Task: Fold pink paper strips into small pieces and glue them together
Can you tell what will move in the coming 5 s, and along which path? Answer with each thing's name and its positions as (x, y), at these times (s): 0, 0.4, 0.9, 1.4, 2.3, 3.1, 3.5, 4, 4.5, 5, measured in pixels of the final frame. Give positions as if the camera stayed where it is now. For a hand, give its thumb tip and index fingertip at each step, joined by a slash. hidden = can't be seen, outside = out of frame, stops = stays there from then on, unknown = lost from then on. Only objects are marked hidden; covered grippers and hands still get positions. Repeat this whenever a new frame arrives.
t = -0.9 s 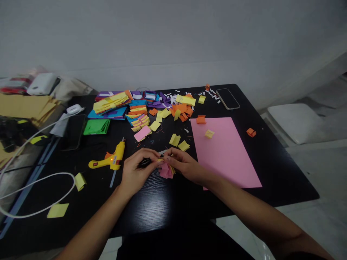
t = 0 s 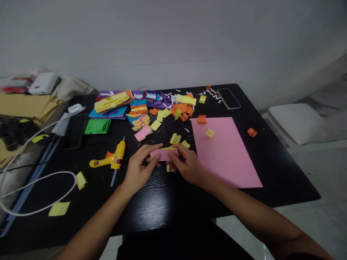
pink-topped stack of paper strips: (164, 154) (164, 158) (164, 162) (165, 165) (162, 163) (161, 166) (162, 166) (162, 154) (164, 156) (166, 154)
left hand: (160, 156)/(163, 145) (167, 166)/(168, 149) (168, 167)/(168, 156) (169, 171)/(173, 155) (168, 166)/(170, 156) (170, 170)/(171, 159) (170, 170)/(172, 155) (161, 155)/(159, 153) (164, 158)/(158, 153) (161, 153)/(159, 152)
right hand: (167, 154)/(166, 154) (165, 155)/(168, 156) (165, 157)/(168, 154) (163, 164)/(167, 160) (166, 156)/(165, 154) (164, 162)/(164, 159) (163, 166)/(168, 161) (168, 154)/(166, 150) (164, 157)/(162, 152) (167, 153)/(165, 149)

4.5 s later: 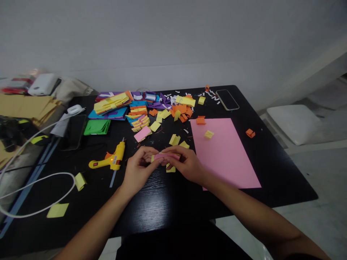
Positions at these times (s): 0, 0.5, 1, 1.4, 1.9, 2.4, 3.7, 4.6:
small yellow paper piece: (209, 134) (209, 134) (209, 134) (209, 134) (209, 134) (209, 134) (176, 154) (162, 151)
left hand: (163, 159)/(157, 153) (160, 153)/(159, 153) (161, 158)/(160, 158) (165, 167)/(163, 157) (164, 159)/(161, 159) (162, 155)/(159, 155) (157, 154)/(156, 154) (162, 157)/(162, 156)
right hand: (164, 158)/(161, 152) (166, 154)/(165, 150) (165, 157)/(163, 152) (165, 158)/(163, 153) (166, 158)/(165, 155) (172, 147)/(173, 147) (176, 154)/(176, 152) (168, 156)/(163, 156)

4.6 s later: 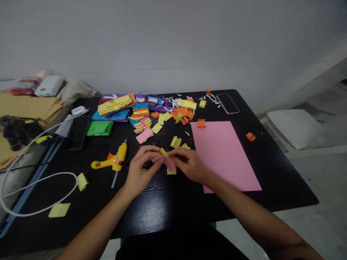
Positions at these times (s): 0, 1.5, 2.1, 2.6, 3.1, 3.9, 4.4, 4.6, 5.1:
pink-topped stack of paper strips: (167, 162) (167, 159) (166, 159) (167, 162) (172, 172) (167, 167) (164, 161) (166, 160) (168, 160)
small orange paper piece: (201, 123) (199, 131) (198, 133) (177, 152) (170, 164) (165, 156) hidden hidden hidden
left hand: (163, 159)/(163, 157) (163, 158)/(162, 158) (163, 157)/(161, 156) (165, 160)/(162, 159) (168, 165)/(170, 166) (164, 160)/(165, 159) (165, 159)/(161, 149) (163, 157)/(165, 158) (162, 158)/(167, 158)
right hand: (169, 157)/(164, 158) (202, 133)/(198, 124) (197, 133)/(190, 130) (176, 149)/(172, 149) (167, 165)/(170, 164) (168, 159)/(163, 165) (168, 166)/(162, 164) (171, 166)/(163, 162) (164, 162)/(164, 164)

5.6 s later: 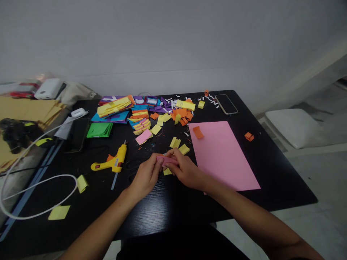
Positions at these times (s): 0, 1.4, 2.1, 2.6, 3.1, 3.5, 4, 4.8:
pink-topped stack of paper strips: (167, 160) (164, 160) (166, 165) (167, 169) (164, 166) (163, 164) (166, 169) (167, 170)
small orange paper piece: (198, 132) (198, 132) (198, 132) (198, 132) (198, 132) (198, 132) (195, 131) (168, 157)
small orange paper piece: (249, 136) (190, 141) (173, 154) (168, 153) (162, 153) hidden hidden hidden
left hand: (163, 159)/(166, 163) (157, 154)/(164, 161) (160, 157)/(166, 159) (163, 162)/(161, 161) (161, 157)/(159, 158) (160, 157)/(156, 146) (164, 161)/(163, 161) (166, 161)/(164, 161)
right hand: (164, 164)/(165, 160) (183, 143)/(182, 138) (168, 155)/(175, 149) (166, 159)/(174, 156) (167, 163)/(162, 155) (197, 130)/(199, 126) (197, 135)/(194, 127) (165, 163)/(166, 152)

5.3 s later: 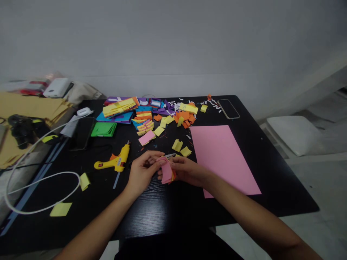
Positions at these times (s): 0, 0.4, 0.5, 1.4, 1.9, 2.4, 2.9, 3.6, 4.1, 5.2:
pink-topped stack of paper strips: (166, 170) (169, 171) (169, 171) (165, 158) (164, 157) (166, 160) (168, 167) (171, 172) (172, 172) (177, 160)
small orange paper piece: (187, 124) (187, 124) (187, 124) (187, 124) (185, 124) (181, 142) (163, 155) hidden hidden hidden
left hand: (166, 160)/(163, 156) (168, 161)/(165, 160) (167, 162)/(166, 159) (161, 153)/(158, 153) (159, 153)/(157, 153) (159, 155)/(159, 154) (163, 159)/(163, 158) (168, 163)/(165, 163) (169, 163)/(165, 161) (158, 155)/(160, 147)
right hand: (169, 164)/(165, 169) (168, 164)/(169, 167) (169, 164)/(171, 166) (190, 137)/(188, 133) (187, 131)/(184, 125) (182, 143)/(182, 142) (170, 164)/(166, 154) (170, 168)/(173, 168) (168, 167)/(171, 164) (174, 156)/(174, 154)

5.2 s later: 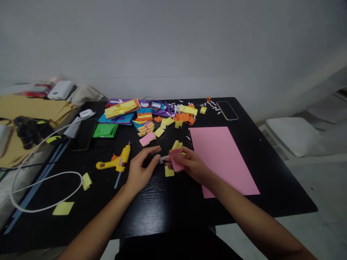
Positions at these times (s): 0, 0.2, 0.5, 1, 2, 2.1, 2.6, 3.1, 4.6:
pink-topped stack of paper strips: (176, 160) (172, 167) (171, 167) (169, 164) (168, 166) (168, 167) (168, 167) (170, 169) (170, 172)
left hand: (158, 156)/(160, 147) (166, 163)/(165, 159) (166, 161)/(166, 164) (164, 160)/(164, 162) (164, 158)/(163, 162) (165, 159)/(164, 162) (165, 161)/(165, 155) (165, 160)/(168, 158) (169, 173)/(170, 178)
right hand: (174, 156)/(173, 155) (168, 162)/(173, 163) (166, 163)/(166, 162) (167, 162)/(167, 165) (172, 161)/(169, 164) (172, 165)/(167, 166) (170, 167)/(170, 169) (172, 164)/(170, 168) (167, 184)/(175, 179)

